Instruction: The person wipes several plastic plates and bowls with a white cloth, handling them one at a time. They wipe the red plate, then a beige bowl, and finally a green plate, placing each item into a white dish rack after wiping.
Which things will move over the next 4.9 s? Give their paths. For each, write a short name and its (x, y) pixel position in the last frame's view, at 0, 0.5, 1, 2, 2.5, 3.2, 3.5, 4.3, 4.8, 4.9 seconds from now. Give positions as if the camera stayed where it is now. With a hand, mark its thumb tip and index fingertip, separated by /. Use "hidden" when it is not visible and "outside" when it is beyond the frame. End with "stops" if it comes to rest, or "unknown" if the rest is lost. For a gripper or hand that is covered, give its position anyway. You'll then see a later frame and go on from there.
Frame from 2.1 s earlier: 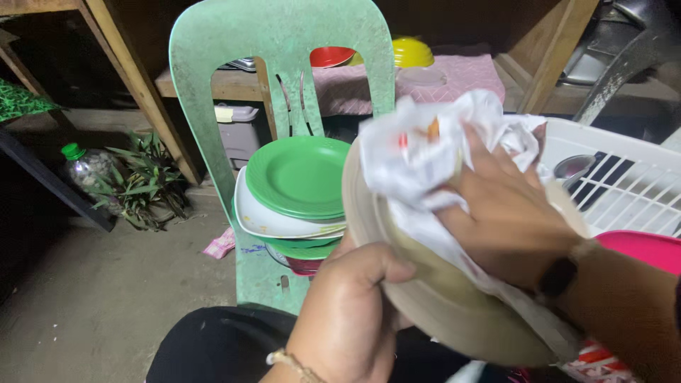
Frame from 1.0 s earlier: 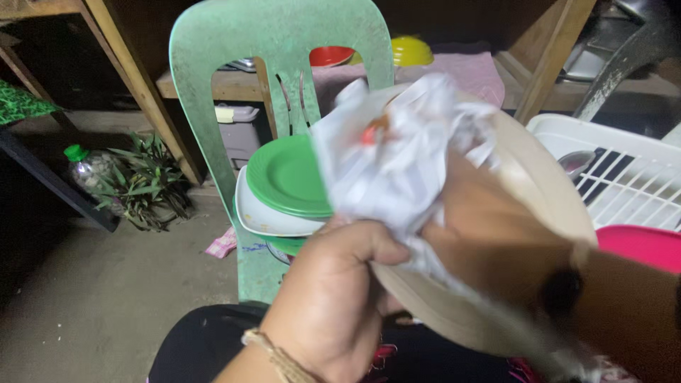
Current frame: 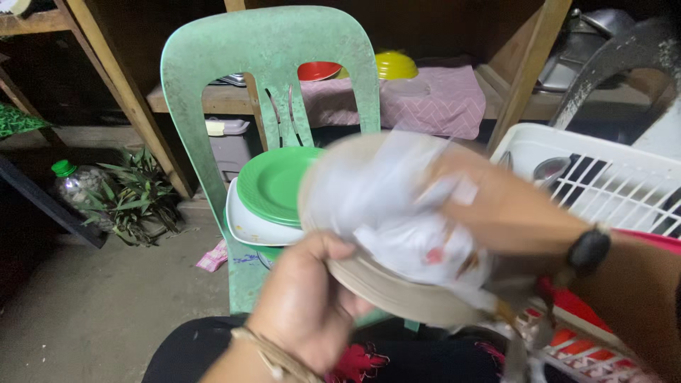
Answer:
beige plastic bowl: (420, 229) (475, 271) (434, 238) (386, 223) (410, 214) (422, 207) (415, 167) (440, 161) (460, 143) (476, 148)
white printed cloth: (404, 213) (443, 192) (481, 150) (418, 192) (439, 171) (419, 200) (449, 114) (395, 152) (401, 124) (406, 97)
left hand: (348, 238)/(377, 214) (399, 268)/(420, 236) (347, 252)/(378, 226) (325, 247)/(343, 223) (342, 227)/(364, 219) (355, 213)/(375, 206) (330, 161)/(369, 161) (340, 138)/(384, 135) (354, 133)/(401, 129) (359, 137)/(409, 133)
right hand: (437, 201)/(425, 186) (453, 223)/(397, 163) (461, 162)/(449, 142) (405, 261)/(373, 213) (438, 249)/(413, 228) (417, 252)/(391, 206) (427, 190)/(403, 134) (377, 211)/(368, 174) (385, 194)/(373, 127) (384, 180)/(368, 115)

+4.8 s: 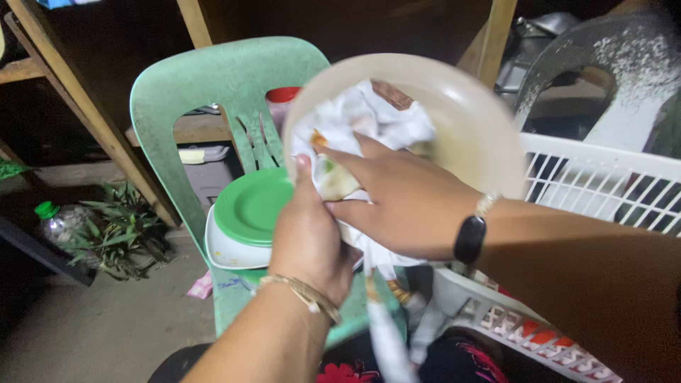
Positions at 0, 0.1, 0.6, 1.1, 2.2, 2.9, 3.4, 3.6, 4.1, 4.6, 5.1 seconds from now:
beige plastic bowl: (405, 156) (418, 160) (403, 189) (353, 201) (333, 201) (359, 215) (353, 219) (416, 219) (380, 233) (349, 232) (373, 228)
white printed cloth: (351, 144) (352, 119) (347, 174) (361, 211) (372, 195) (344, 210) (370, 204) (331, 182) (336, 229) (378, 212) (407, 133)
left hand: (306, 157)/(354, 148) (310, 161)/(360, 151) (302, 189)/(348, 173) (264, 200)/(314, 193) (243, 206)/(291, 185) (272, 212)/(321, 200) (263, 218)/(309, 200) (300, 217)/(345, 194) (288, 238)/(329, 219) (265, 238)/(304, 225) (269, 243)/(312, 227)
right hand: (343, 210)/(328, 148) (340, 197)/(321, 138) (330, 225)/(326, 173) (345, 256)/(315, 205) (354, 237)/(349, 183) (346, 259)/(346, 236) (353, 259)/(343, 201) (318, 241)/(281, 168) (321, 289)/(293, 230) (381, 273)/(351, 212) (402, 202)/(388, 123)

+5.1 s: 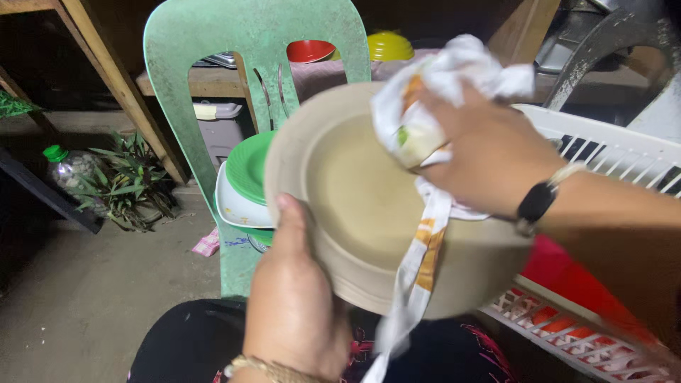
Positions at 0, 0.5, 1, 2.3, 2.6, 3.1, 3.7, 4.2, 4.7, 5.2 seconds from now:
beige plastic bowl: (396, 200) (358, 175) (359, 200) (358, 190) (420, 242) (389, 206) (367, 194) (426, 237) (360, 191) (415, 228)
white printed cloth: (442, 101) (477, 175) (387, 264) (377, 197) (411, 166) (403, 202) (431, 230) (431, 161) (385, 202) (499, 142)
left hand: (286, 205)/(330, 194) (247, 207)/(278, 206) (319, 195)/(346, 185) (300, 160)/(344, 134) (335, 200)/(395, 179) (332, 180)/(379, 160) (295, 168)/(351, 142) (372, 186)/(425, 186) (313, 160)/(355, 147) (306, 190)/(376, 162)
right hand: (426, 177)/(422, 88) (462, 183)/(465, 155) (404, 308)/(378, 254) (370, 228)/(371, 197) (410, 157)/(409, 148) (398, 253)/(400, 190) (442, 207)/(434, 205) (413, 141)/(407, 132) (374, 216)/(396, 170) (501, 129)/(485, 147)

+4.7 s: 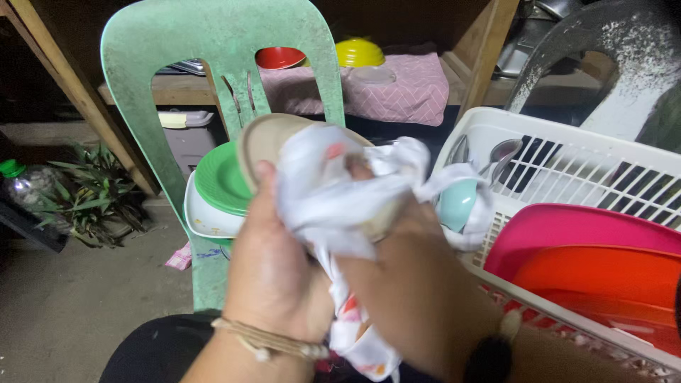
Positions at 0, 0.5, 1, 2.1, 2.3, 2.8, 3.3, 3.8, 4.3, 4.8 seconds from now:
beige plastic bowl: (330, 191) (389, 227) (325, 193) (388, 193) (396, 215) (436, 210) (486, 169) outside outside (659, 284)
white printed cloth: (356, 202) (467, 140) (435, 212) (342, 215) (411, 191) (402, 252) (493, 338) (510, 345) (526, 362) (468, 337)
left hand: (280, 162)/(323, 148) (272, 192)/(345, 162) (244, 203)/(274, 209) (308, 166)/(340, 165) (293, 180)/(332, 185) (338, 180)/(382, 184) (429, 146)/(433, 146) outside (654, 302)/outside (558, 275)/(533, 215)
right hand: (345, 217)/(367, 170) (469, 128)/(454, 146) (414, 202)/(409, 202) (332, 257)/(313, 218) (433, 219)/(392, 169) (403, 322)/(390, 284) (498, 355)/(494, 331) (522, 330)/(519, 307) (558, 337)/(527, 302) (498, 327)/(479, 313)

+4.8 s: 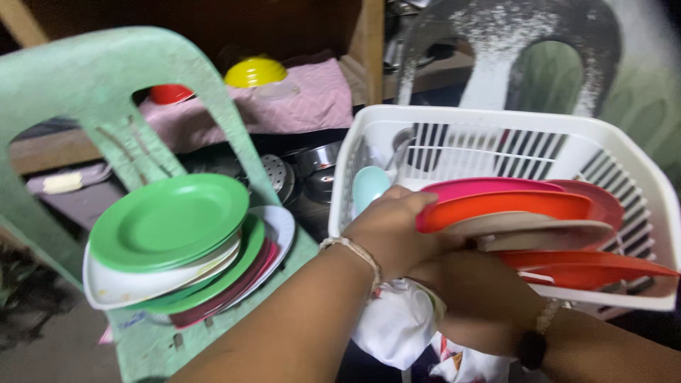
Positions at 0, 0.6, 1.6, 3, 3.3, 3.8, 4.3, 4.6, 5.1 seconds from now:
white printed cloth: (399, 324) (289, 228) (281, 194) (187, 196) (248, 155) (222, 162) (211, 127) (133, 189) (144, 218)
green plastic plate: (170, 220) (170, 220) (193, 225) (290, 194) (205, 190) (159, 191) (187, 194) (243, 196) (209, 202)
left hand: (454, 245)/(428, 196) (195, 254)/(197, 253) (162, 251)/(103, 263) (169, 222)/(206, 189) (42, 190)/(137, 180) outside/(72, 181) outside/(83, 202) (65, 226)/(144, 199) (53, 234)/(134, 199)
right hand: (421, 307)/(405, 298) (292, 209)/(287, 206) (267, 175)/(277, 193) (219, 236)/(202, 216) (261, 203)/(266, 155) (236, 212)/(236, 157) (236, 179)/(211, 148) (170, 239)/(151, 209) (171, 255)/(156, 248)

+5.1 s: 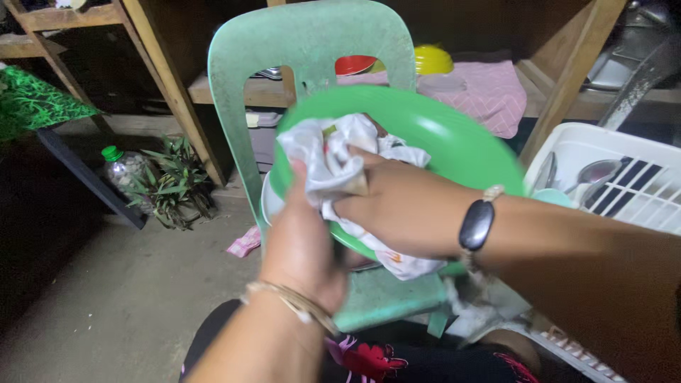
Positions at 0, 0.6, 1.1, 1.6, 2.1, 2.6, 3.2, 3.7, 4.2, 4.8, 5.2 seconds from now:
white printed cloth: (340, 168) (339, 174) (347, 169) (333, 185) (379, 176) (413, 143) (407, 176) (450, 124) (544, 149) (460, 105) (357, 133)
green plastic plate: (396, 172) (393, 176) (373, 173) (358, 182) (371, 178) (395, 173) (375, 193) (402, 201) (399, 188) (432, 205) (398, 237)
left hand: (302, 159)/(348, 150) (290, 168)/(335, 157) (278, 162)/(323, 143) (259, 169)/(307, 154) (277, 165)/(324, 148) (282, 165)/(325, 144) (274, 183)/(316, 174) (301, 187)/(333, 200) (302, 195)/(327, 191) (424, 235)/(438, 151) (382, 237)/(389, 166)
right hand: (354, 207)/(336, 196) (344, 219)/(331, 206) (361, 212)/(361, 183) (350, 220)/(337, 199) (379, 216)/(392, 173) (404, 191)/(406, 158) (416, 218)/(443, 206) (454, 187)/(448, 175) (519, 142)/(482, 154) (428, 123)/(425, 122) (396, 200)/(378, 128)

